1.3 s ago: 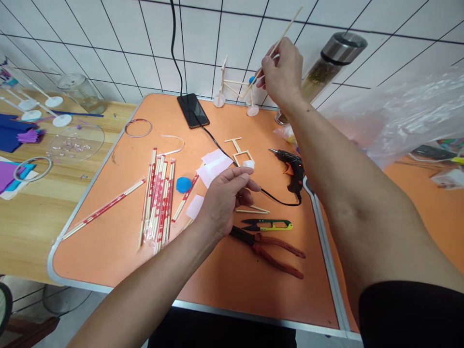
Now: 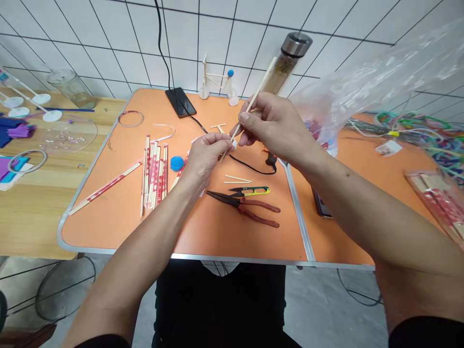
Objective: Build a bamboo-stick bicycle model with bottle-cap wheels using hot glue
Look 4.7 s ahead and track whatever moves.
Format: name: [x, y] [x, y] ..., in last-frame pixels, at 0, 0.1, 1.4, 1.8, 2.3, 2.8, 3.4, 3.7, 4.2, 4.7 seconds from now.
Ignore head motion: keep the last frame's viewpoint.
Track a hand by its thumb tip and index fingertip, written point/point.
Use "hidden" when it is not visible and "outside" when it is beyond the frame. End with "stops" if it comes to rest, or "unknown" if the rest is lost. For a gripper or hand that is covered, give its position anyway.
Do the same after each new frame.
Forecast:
long bamboo stick: [250, 104] [250, 105] [257, 151] [258, 147] [258, 101] [248, 60] [246, 58] stops
left hand: [233, 144]/[232, 144] [232, 143]/[231, 144] [250, 160]/[240, 163] [244, 163]/[240, 164] [226, 140]/[226, 138] [242, 154]/[244, 151] [247, 158]/[250, 156] stops
right hand: [226, 114]/[243, 119] [225, 113]/[242, 120] [253, 152]/[240, 152] [249, 153]/[242, 157] [259, 97]/[259, 108] [239, 73]/[240, 79] [236, 72]/[236, 80] [238, 73]/[241, 77] stops

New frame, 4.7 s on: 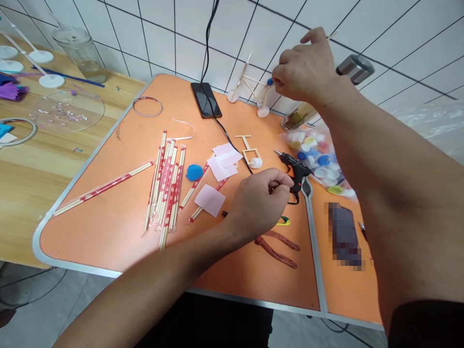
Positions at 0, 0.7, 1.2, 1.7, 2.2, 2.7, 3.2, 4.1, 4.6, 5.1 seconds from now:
long bamboo stick: [295, 66] [295, 65] [296, 65] [295, 66] [295, 64] [295, 64] [295, 64] [301, 70] [318, 143] [329, 167]
left hand: [284, 189]/[291, 190] [284, 190]/[292, 191] [285, 190]/[293, 191] [286, 191]/[294, 192] [287, 191]/[295, 192] [287, 191]/[294, 192] [288, 192]/[295, 192] [284, 186]/[288, 185] [261, 161]/[271, 156] [267, 175]/[273, 180]
right hand: [279, 84]/[284, 87] [279, 82]/[282, 87] [277, 80]/[279, 88] [276, 78]/[288, 93] [276, 77]/[293, 92] [275, 79]/[271, 90] [270, 76]/[284, 94] [282, 83]/[277, 82] [286, 149]/[271, 155] [292, 167]/[275, 170]

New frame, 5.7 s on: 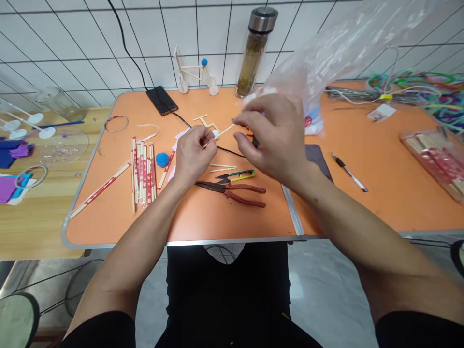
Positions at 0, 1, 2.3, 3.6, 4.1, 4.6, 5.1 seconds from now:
long bamboo stick: [238, 123] [223, 102] [230, 104] [246, 106] [250, 108] stops
yellow and black snips: [236, 176] [236, 176] [238, 145] [234, 140] [232, 140] [231, 143] [228, 142]
left hand: [209, 143]/[212, 146] [203, 138]/[202, 136] [216, 139]/[210, 140] [231, 137]/[220, 138] [230, 137]/[221, 138] [228, 141]/[216, 140] [227, 142]/[216, 140]
right hand: [236, 133]/[230, 128] [232, 201]/[235, 191] [230, 130]/[221, 141] [228, 140]/[231, 149] [226, 140]/[229, 149] [225, 143]/[228, 151] [223, 142]/[222, 151]

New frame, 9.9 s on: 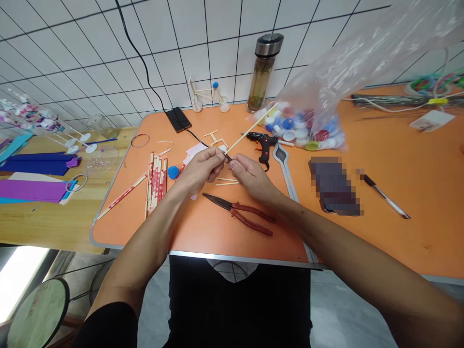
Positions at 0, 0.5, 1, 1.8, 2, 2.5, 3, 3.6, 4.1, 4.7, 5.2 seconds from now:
yellow and black snips: [231, 161] [231, 162] [235, 161] [233, 161] [233, 161] [233, 161] [233, 162] [233, 162] [233, 163] [231, 161] [265, 146]
right hand: [228, 160]/[232, 171] [228, 161]/[232, 172] [231, 159]/[234, 171] [231, 160]/[235, 173] [233, 159]/[234, 172] [231, 159]/[233, 173] [232, 160]/[235, 173] [231, 159]/[233, 172] [232, 159]/[232, 173] [230, 159]/[230, 172] [251, 138]/[250, 152]

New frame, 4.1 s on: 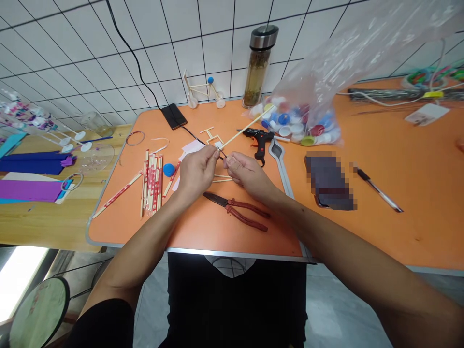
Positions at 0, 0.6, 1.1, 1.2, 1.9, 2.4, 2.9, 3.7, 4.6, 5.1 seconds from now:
long bamboo stick: [245, 130] [243, 128] [246, 127] [254, 134] [255, 140] [249, 142] [244, 147] [236, 149] stops
yellow and black snips: [227, 159] [226, 157] [259, 141] [266, 136] [263, 147] [257, 141] [248, 143] hidden [237, 153] [237, 153]
short cut bamboo piece: hidden hidden hidden hidden hidden [202, 149] [206, 149] [217, 155] [211, 154] [210, 154]
left hand: [225, 150]/[216, 164] [219, 148]/[220, 158] [227, 148]/[222, 161] [233, 153]/[227, 165] [246, 160]/[241, 173] [206, 139]/[203, 149] [208, 144]/[209, 152] [222, 144]/[225, 146] [214, 145]/[211, 148] [213, 145]/[210, 149]
right hand: [225, 155]/[227, 169] [223, 155]/[225, 168] [245, 133]/[245, 148] [253, 126]/[249, 141] [251, 117]/[251, 141] [246, 142]/[250, 148] [244, 146]/[242, 138] [217, 162]/[225, 158] [232, 172]/[228, 169] [235, 175]/[234, 175]

